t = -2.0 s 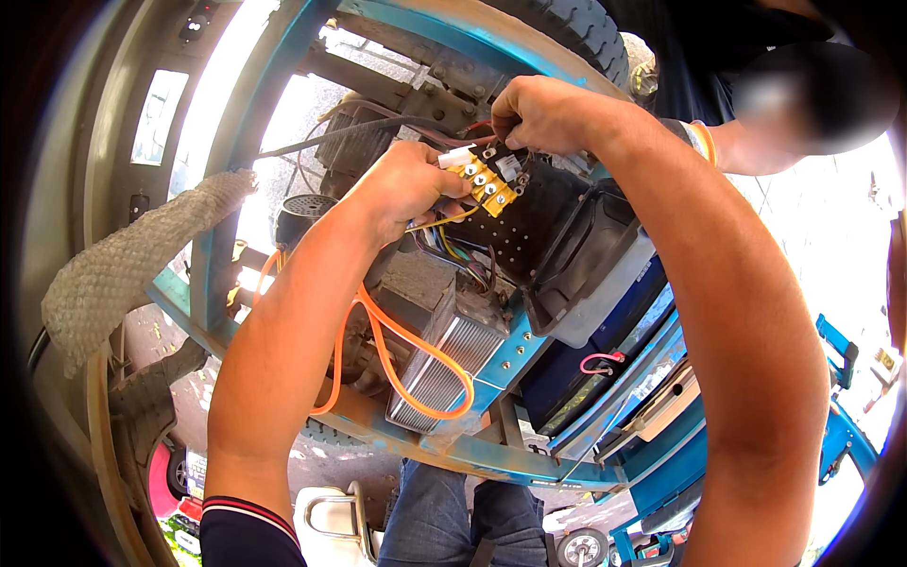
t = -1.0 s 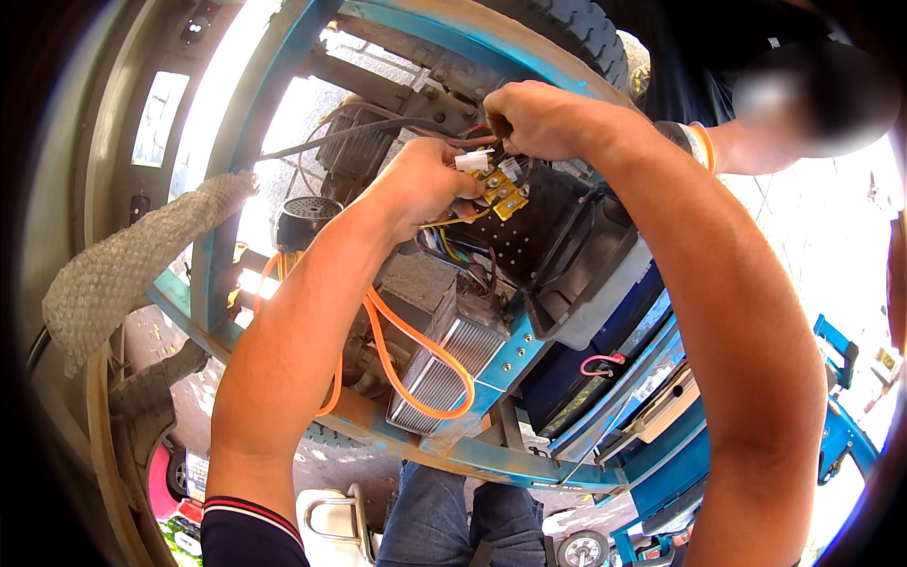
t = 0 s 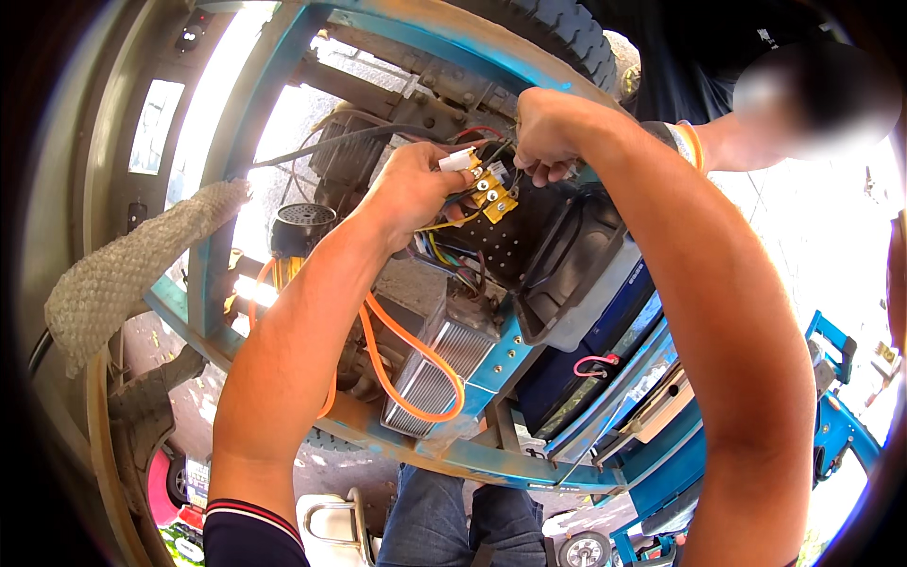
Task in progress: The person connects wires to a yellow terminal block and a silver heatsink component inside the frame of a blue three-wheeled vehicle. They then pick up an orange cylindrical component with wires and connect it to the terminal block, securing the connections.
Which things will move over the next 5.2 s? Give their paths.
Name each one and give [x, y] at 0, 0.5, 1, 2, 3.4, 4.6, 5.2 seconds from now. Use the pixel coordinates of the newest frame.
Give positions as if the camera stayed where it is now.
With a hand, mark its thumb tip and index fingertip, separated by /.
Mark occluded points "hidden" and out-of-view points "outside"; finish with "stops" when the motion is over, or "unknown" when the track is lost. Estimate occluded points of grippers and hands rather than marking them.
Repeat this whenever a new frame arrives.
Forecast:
yellow terminal block: [489, 193] [489, 190] [487, 191] [488, 185] [486, 179] [475, 171] [478, 171]
sheathed wire bundle with ring terminals: [505, 149] [503, 145] [497, 143] [493, 145] [493, 144] [489, 137] [490, 136]
left hand: [471, 178]/[469, 170] [474, 170]/[464, 168] [470, 173]/[460, 168] [471, 170]/[462, 164] [467, 167]/[455, 161] [455, 162]/[449, 161] [457, 163]/[449, 162]
right hand: [524, 161]/[532, 166] [522, 163]/[524, 164] [511, 156]/[510, 146] [503, 157]/[507, 144] [499, 157]/[510, 153] [494, 142]/[507, 136] [498, 142]/[506, 140]

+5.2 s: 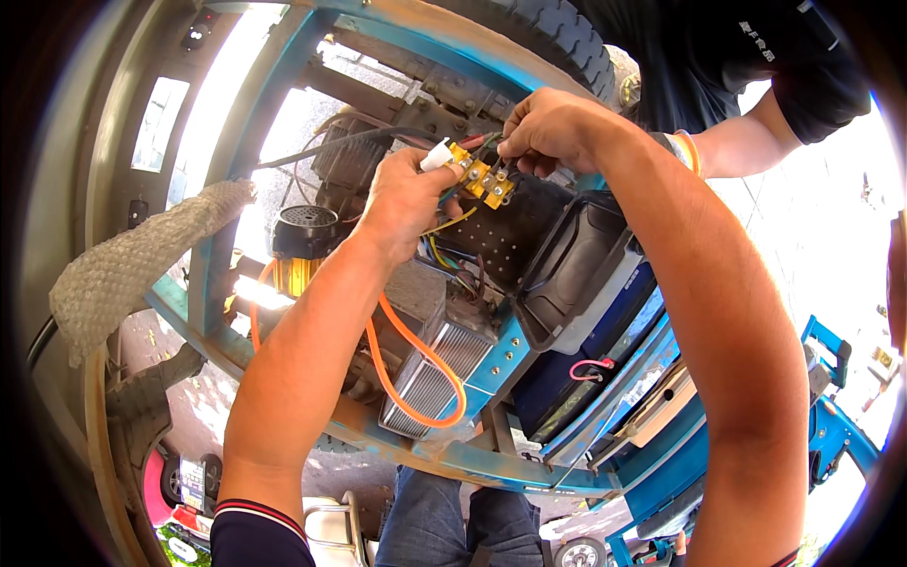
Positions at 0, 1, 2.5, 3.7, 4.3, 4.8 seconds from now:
yellow terminal block: [480, 177] [487, 182] [481, 178] [478, 181] [411, 246] [381, 237]
orange cable with white connector: [404, 335] [406, 334] [405, 332] [405, 334] [392, 347] [392, 360]
sheathed wire bundle with ring terminals: [493, 143] [499, 145] [497, 138] [489, 134] [486, 73] [452, 46]
left hand: [461, 169]/[452, 167] [467, 173]/[460, 170] [459, 169]/[450, 166] [457, 176]/[448, 169] [380, 245]/[376, 227] [342, 241]/[342, 221]
right hand: [501, 149]/[508, 147] [513, 162]/[513, 148] [514, 147]/[511, 141] [503, 136]/[487, 139] [511, 56]/[491, 54] [487, 63]/[463, 42]

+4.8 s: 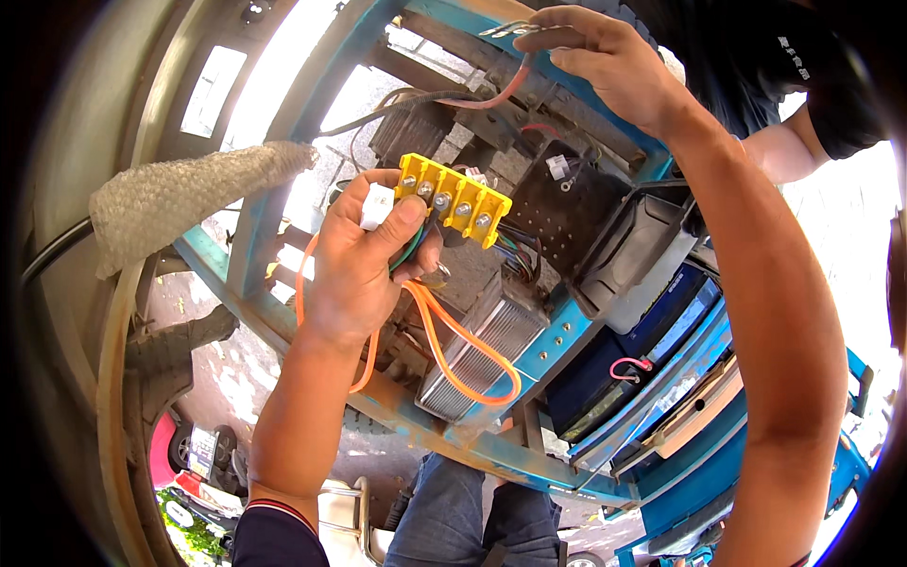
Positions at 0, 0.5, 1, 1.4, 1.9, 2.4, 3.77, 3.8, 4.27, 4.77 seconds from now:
yellow terminal block: [452, 198] [486, 189] [498, 202] [482, 205] [479, 204] [481, 186] [500, 171] [490, 170] [373, 178] [412, 194]
orange cable with white connector: [449, 323] [445, 334] [453, 340] [455, 343] [455, 340] [439, 334] [468, 328] [466, 329] [442, 346] [459, 352]
sheathed wire bundle with ring terminals: [523, 34] [553, 83] [563, 106] [568, 117] [563, 134] hidden [568, 155] stops
left hand: [414, 197]/[413, 180] [447, 186]/[452, 177] [459, 197]/[459, 189] [443, 204]/[445, 186] [435, 204]/[435, 187] [442, 192]/[444, 180] [454, 156]/[463, 161] [447, 159]/[457, 163] [321, 183]/[353, 173] [366, 196]/[376, 181]
right hand: [556, 52]/[533, 31] [576, 74]/[555, 66] [575, 131]/[569, 109] [582, 134]/[583, 103] [587, 156]/[584, 135] [621, 317]/[619, 299] [307, 342]/[309, 322] [307, 345]/[309, 323] [319, 397]/[321, 355] [340, 430]/[337, 383]

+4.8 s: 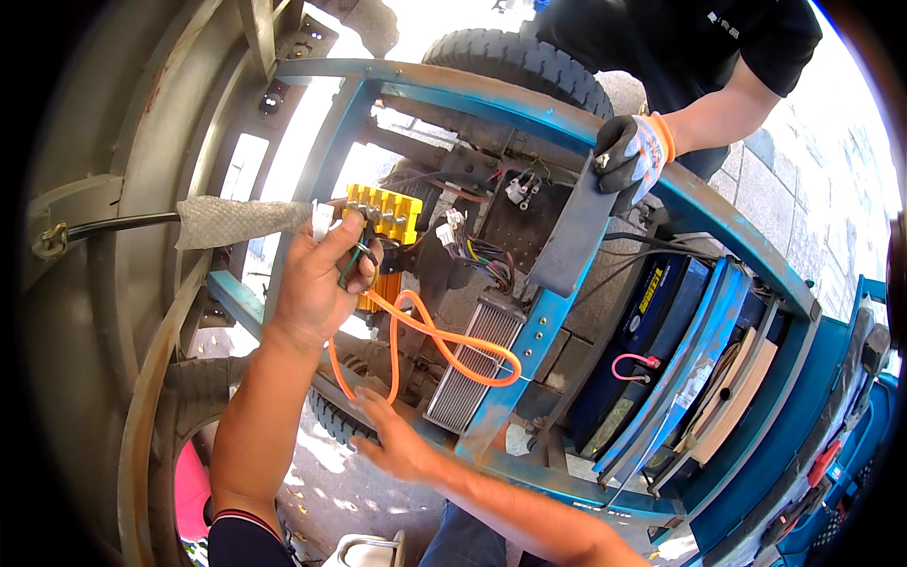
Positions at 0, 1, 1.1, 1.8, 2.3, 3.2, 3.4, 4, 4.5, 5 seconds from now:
yellow terminal block: [381, 214] [416, 202] [418, 203] [441, 186] [434, 197] [431, 216] [432, 220] [435, 213] stops
silver controller's multicolored wires: hidden [571, 6] [571, 6] [466, 40] [447, 95] [420, 135] [418, 141] [420, 144] stops
left hand: [350, 215]/[359, 210] [386, 212]/[389, 206] [385, 212]/[388, 207] [417, 186]/[421, 186] [410, 201]/[410, 201] [407, 218]/[403, 214] [409, 222]/[404, 218] [416, 215]/[416, 215] [422, 213]/[420, 215] [422, 213]/[420, 209]
right hand: [354, 440]/[353, 398] [370, 440]/[369, 398] [370, 441]/[369, 400] [471, 39]/[490, 38] [456, 109]/[462, 123] [422, 141]/[427, 151] [426, 144]/[431, 154] [428, 152]/[432, 159] [432, 162]/[439, 166] [429, 168]/[437, 169]

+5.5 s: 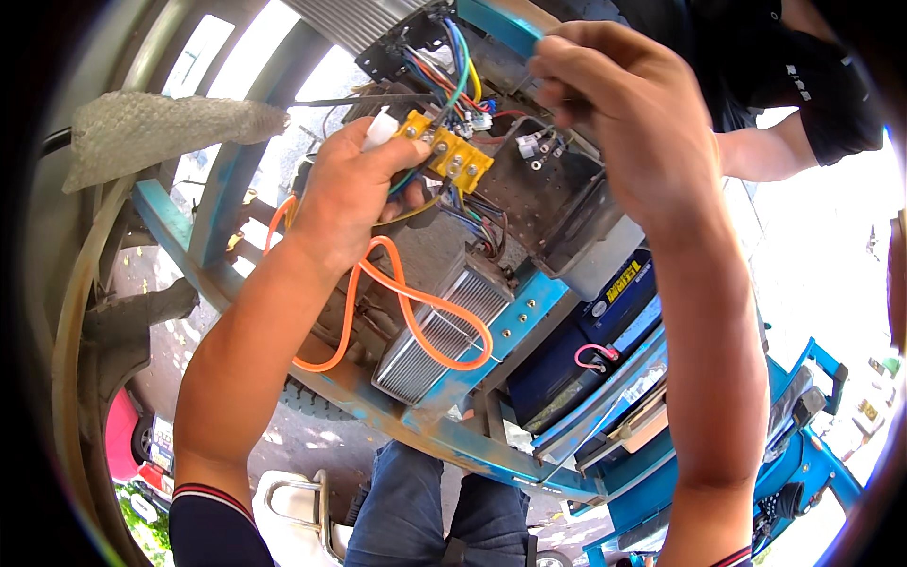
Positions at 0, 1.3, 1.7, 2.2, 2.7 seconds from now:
left hand: [419, 148]/[418, 145] [427, 150]/[421, 143] [445, 142]/[432, 141] [447, 156]/[434, 150] [442, 164]/[435, 149]
right hand: [557, 52]/[546, 60] [515, 227]/[518, 212] [451, 141]/[449, 129] [461, 148]/[458, 138] [456, 154]/[462, 140]

